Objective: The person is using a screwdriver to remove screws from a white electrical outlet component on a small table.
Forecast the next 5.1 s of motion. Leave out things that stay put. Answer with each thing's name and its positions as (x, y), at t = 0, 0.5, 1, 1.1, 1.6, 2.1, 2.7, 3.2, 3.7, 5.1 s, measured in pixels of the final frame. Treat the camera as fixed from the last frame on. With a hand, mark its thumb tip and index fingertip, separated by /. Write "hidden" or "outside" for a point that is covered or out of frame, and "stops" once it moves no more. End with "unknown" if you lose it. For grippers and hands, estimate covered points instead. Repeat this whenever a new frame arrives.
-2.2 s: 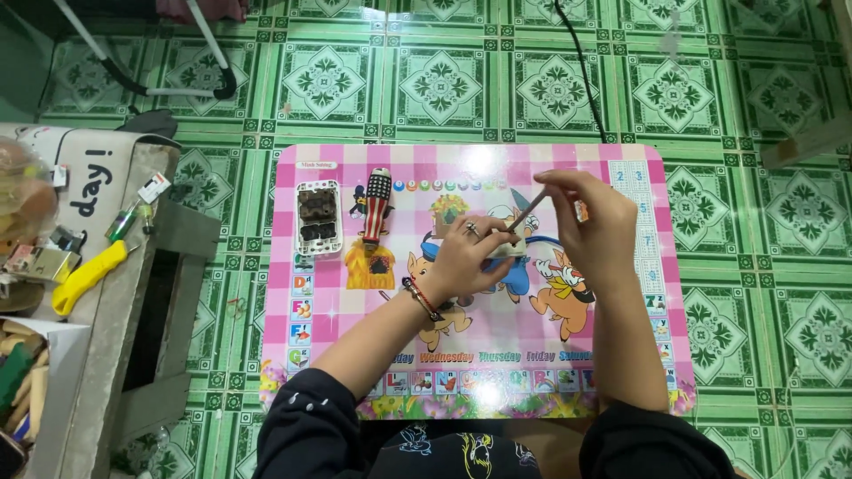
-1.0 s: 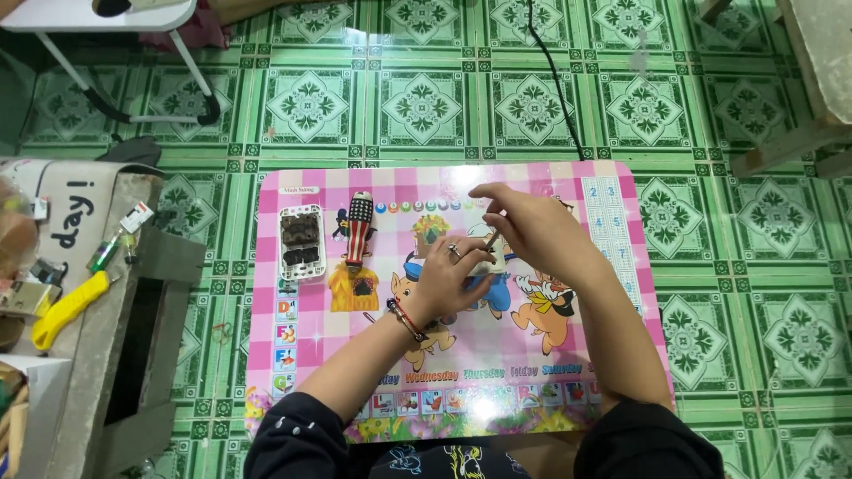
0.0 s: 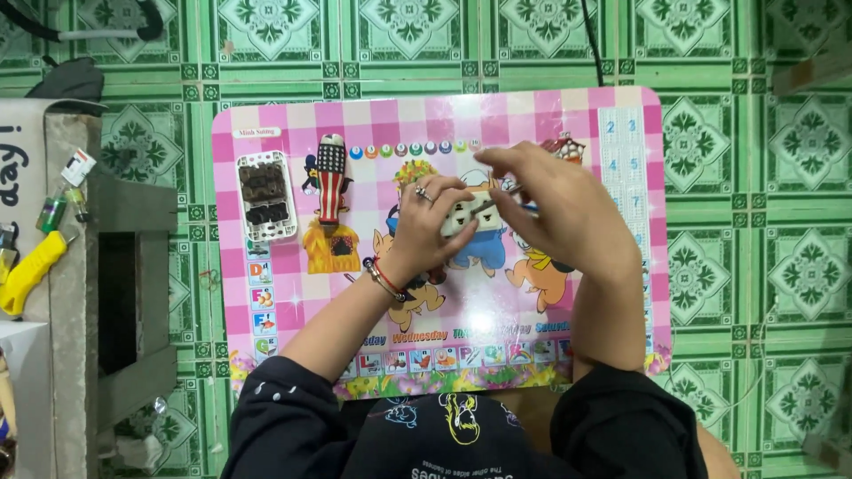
metal screwdriver shaft: (495, 201) (497, 205) (495, 204) (498, 202) (495, 205) (517, 204) (499, 205) (492, 203) (492, 201) (500, 200)
right hand: (498, 190)/(475, 152) (500, 194)/(491, 169) (504, 194)/(489, 158) (512, 204)/(491, 159) (510, 206)/(485, 169) (538, 206)/(516, 171) (515, 201)/(488, 166) (504, 192)/(492, 160) (500, 186)/(495, 156) (506, 190)/(501, 140)

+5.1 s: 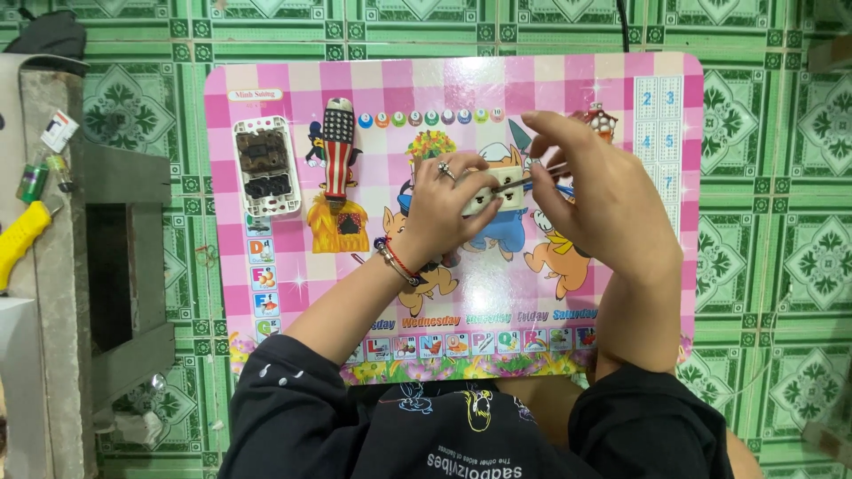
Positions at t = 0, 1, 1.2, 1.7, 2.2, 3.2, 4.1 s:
metal screwdriver shaft: (528, 178) (527, 180) (533, 179) (554, 175) (536, 178) (533, 180) (552, 183)
right hand: (535, 167)/(536, 111) (524, 170)/(536, 156) (535, 177)/(544, 153) (559, 171)/(567, 156) (539, 173)/(544, 162) (532, 179)/(541, 171) (555, 182)/(558, 163)

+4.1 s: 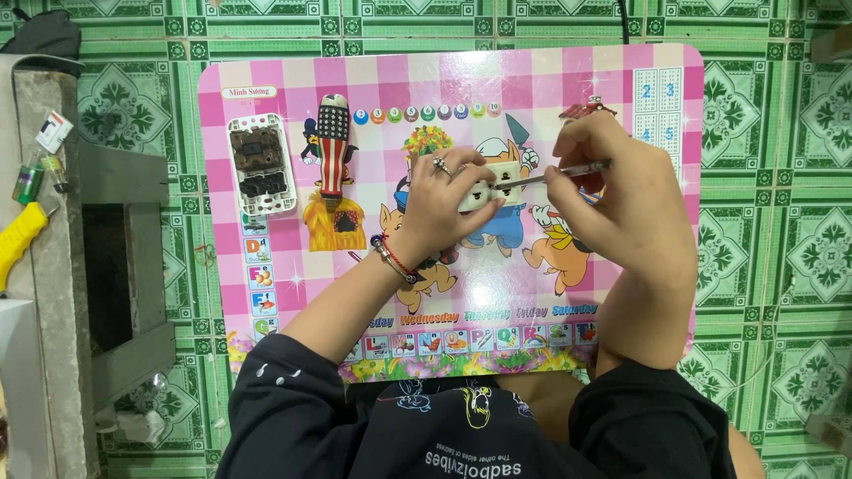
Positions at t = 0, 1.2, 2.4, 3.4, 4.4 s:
metal screwdriver shaft: (549, 176) (641, 161) (562, 171) (541, 169) (526, 166)
left hand: (503, 198)/(491, 180) (508, 203)/(471, 145) (511, 201)/(496, 150) (509, 201)/(490, 149) (504, 196)/(492, 166)
right hand: (553, 174)/(555, 155) (648, 154)/(674, 136) (568, 166)/(582, 147) (546, 168)/(555, 153) (518, 157)/(537, 158)

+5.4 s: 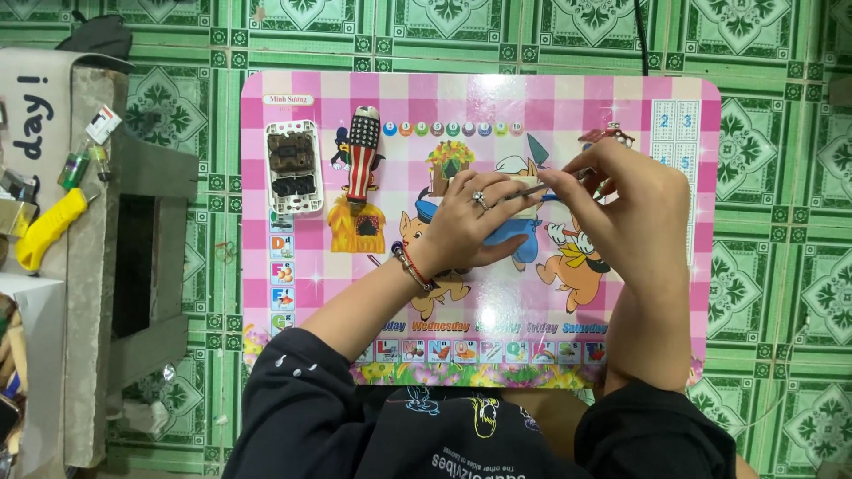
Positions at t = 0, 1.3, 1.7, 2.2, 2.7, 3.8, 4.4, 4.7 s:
left hand: (525, 232)/(537, 193) (524, 237)/(533, 201) (524, 241)/(534, 208) (525, 238)/(532, 205) (519, 235)/(514, 199) (525, 217)/(519, 178) stops
right hand: (545, 174)/(571, 175) (542, 152)/(585, 184) (539, 174)/(548, 169) (543, 184)/(547, 165) (540, 158)/(565, 181) (545, 160)/(560, 167) (537, 177)/(550, 172) (534, 182)/(548, 172)

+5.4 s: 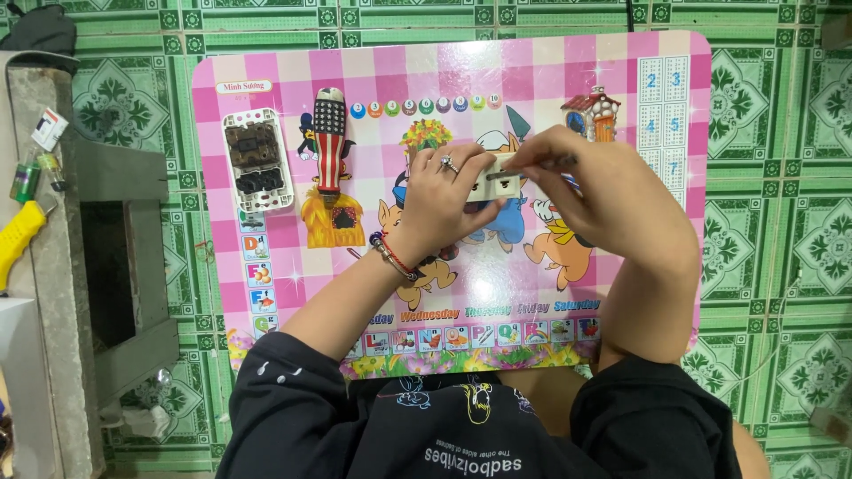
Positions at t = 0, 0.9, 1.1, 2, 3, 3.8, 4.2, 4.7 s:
right hand: (530, 178)/(522, 160) (531, 166)/(541, 142) (508, 161)/(534, 155) (529, 172)/(533, 148) (522, 164)/(529, 141) (522, 157)/(532, 142) (527, 163)/(534, 145) (526, 167)/(533, 135)

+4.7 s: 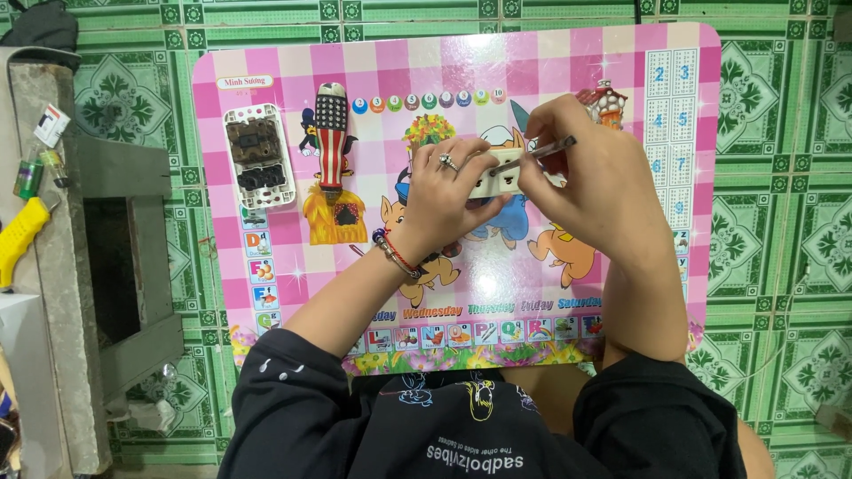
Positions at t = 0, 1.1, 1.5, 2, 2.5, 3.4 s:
metal screwdriver shaft: (531, 156) (540, 164) (566, 159) (596, 74) (663, 26) (655, 4)
left hand: (512, 190)/(496, 159) (510, 189)/(495, 159) (500, 179)/(493, 172) (493, 175)/(490, 172) (492, 178)/(489, 174) (488, 160)/(478, 150)
right hand: (529, 161)/(536, 128) (537, 169)/(545, 141) (564, 160)/(570, 138) (621, 45)/(631, 29) (706, 32)/(711, 26) (701, 18)/(705, 2)

